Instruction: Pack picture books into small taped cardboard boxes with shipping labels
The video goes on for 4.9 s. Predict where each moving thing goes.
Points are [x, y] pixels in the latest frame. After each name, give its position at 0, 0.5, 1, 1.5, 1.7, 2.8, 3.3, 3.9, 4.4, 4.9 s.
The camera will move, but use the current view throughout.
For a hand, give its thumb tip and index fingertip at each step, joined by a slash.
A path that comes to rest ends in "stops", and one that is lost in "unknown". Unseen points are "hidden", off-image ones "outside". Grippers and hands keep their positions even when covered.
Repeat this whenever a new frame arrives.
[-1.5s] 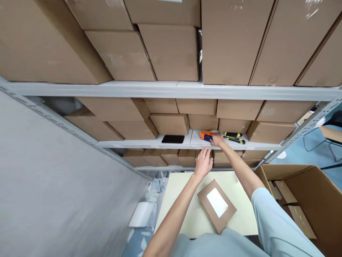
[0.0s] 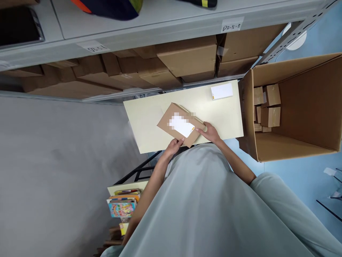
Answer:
small cardboard box with white label: [182, 125] [182, 126] [182, 127] [188, 128] [188, 128] [289, 124] [259, 125] [259, 114] [255, 115] [255, 115]
left hand: [186, 137]/[186, 139] [186, 138]/[185, 138] [159, 121]/[165, 123] [171, 131]/[174, 125] [172, 135]/[178, 128] [291, 124]/[282, 110] [265, 117]/[261, 111] [259, 112]/[258, 106] [262, 123]/[260, 118] [239, 127]/[240, 121]

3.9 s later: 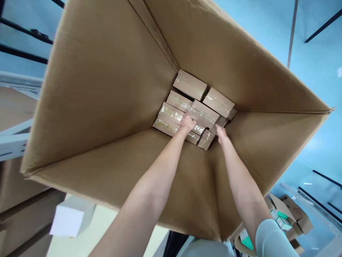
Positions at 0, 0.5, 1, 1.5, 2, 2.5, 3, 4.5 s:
left hand: [198, 121]/[191, 113] [196, 160]/[193, 149] outside outside outside outside outside outside
right hand: [215, 125]/[214, 125] [202, 145]/[202, 145] unknown

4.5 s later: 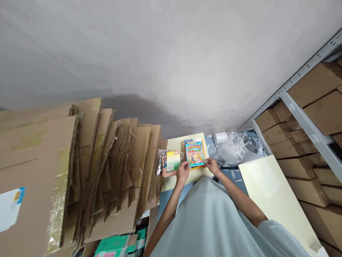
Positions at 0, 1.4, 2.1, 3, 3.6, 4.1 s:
turquoise picture book: [195, 153] [294, 219] [313, 227] [302, 212] [301, 209] [305, 213]
left hand: [189, 164]/[189, 163] [284, 221]/[277, 211] [312, 224]/[300, 215] [298, 204]/[290, 199] [297, 202]/[289, 197] [307, 209]/[296, 202]
right hand: [202, 161]/[205, 162] [308, 247]/[301, 243] [329, 249]/[320, 241] [321, 228]/[305, 220] [316, 224]/[305, 217] [320, 229]/[312, 224]

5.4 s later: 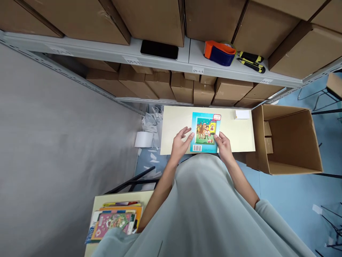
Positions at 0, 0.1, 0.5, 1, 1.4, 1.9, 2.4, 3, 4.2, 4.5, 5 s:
turquoise picture book: [205, 133] [206, 134] [205, 133] [201, 132] [201, 132] [203, 139] [205, 137] [212, 139] [217, 146] [225, 141] [225, 139]
left hand: [195, 134]/[192, 129] [195, 135]/[194, 134] [195, 137]/[193, 136] [197, 137]/[197, 137] [207, 147]/[207, 143] [195, 140]/[192, 138] [198, 140]/[196, 141] [202, 145]/[203, 145] [206, 147]/[207, 145] [220, 146]/[219, 147] [222, 138]/[222, 139]
right hand: [214, 134]/[210, 131] [215, 135]/[211, 132] [214, 134]/[210, 131] [205, 140]/[207, 129] [206, 137]/[201, 133] [209, 140]/[206, 137] [211, 141]/[208, 143] [212, 143]/[209, 147] [222, 151]/[218, 142] [233, 144]/[229, 135] [230, 143]/[223, 137]

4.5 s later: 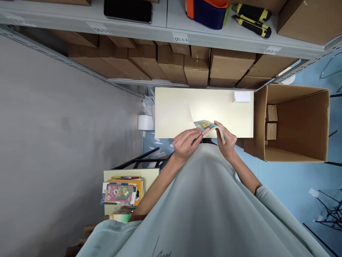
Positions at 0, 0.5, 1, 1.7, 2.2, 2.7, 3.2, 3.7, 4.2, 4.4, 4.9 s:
turquoise picture book: [208, 128] [209, 126] [193, 122] [188, 109] [192, 111] [198, 112] [199, 116] [197, 108] [196, 117] stops
left hand: [201, 134]/[200, 135] [203, 125]/[203, 126] [183, 114]/[182, 118] [178, 112]/[179, 116] [183, 105]/[182, 110] [190, 107]/[189, 112] [193, 112]/[192, 115] [204, 117]/[200, 108] [188, 111]/[189, 111] [189, 112]/[189, 111] [192, 111]/[190, 113]
right hand: [217, 131]/[213, 122] [216, 131]/[210, 124] [201, 127]/[195, 121] [194, 113]/[190, 103] [199, 119]/[196, 108] [207, 121]/[201, 108] [209, 123]/[202, 111] [195, 121]/[195, 111] [204, 115]/[202, 113] [204, 115]/[204, 115] [204, 111]/[203, 114]

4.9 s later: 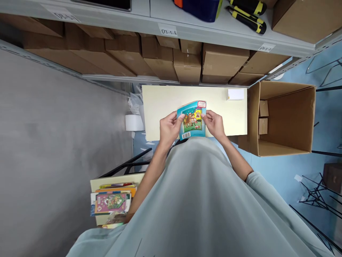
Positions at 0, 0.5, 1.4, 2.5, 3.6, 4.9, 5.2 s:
turquoise picture book: [192, 120] [189, 127] [189, 121] [191, 117] [148, 106] [152, 105] [152, 105]
left hand: [187, 115]/[185, 116] [182, 118]/[185, 115] [182, 113]/[184, 110] [176, 116]/[178, 117] [141, 112]/[143, 112] [142, 129]/[143, 130] [142, 129]/[143, 129]
right hand: [200, 114]/[199, 115] [201, 122]/[196, 121] [199, 115]/[196, 114] [200, 116]/[202, 117] [154, 101]/[159, 107] [183, 125]/[182, 126] [184, 126]/[185, 126]

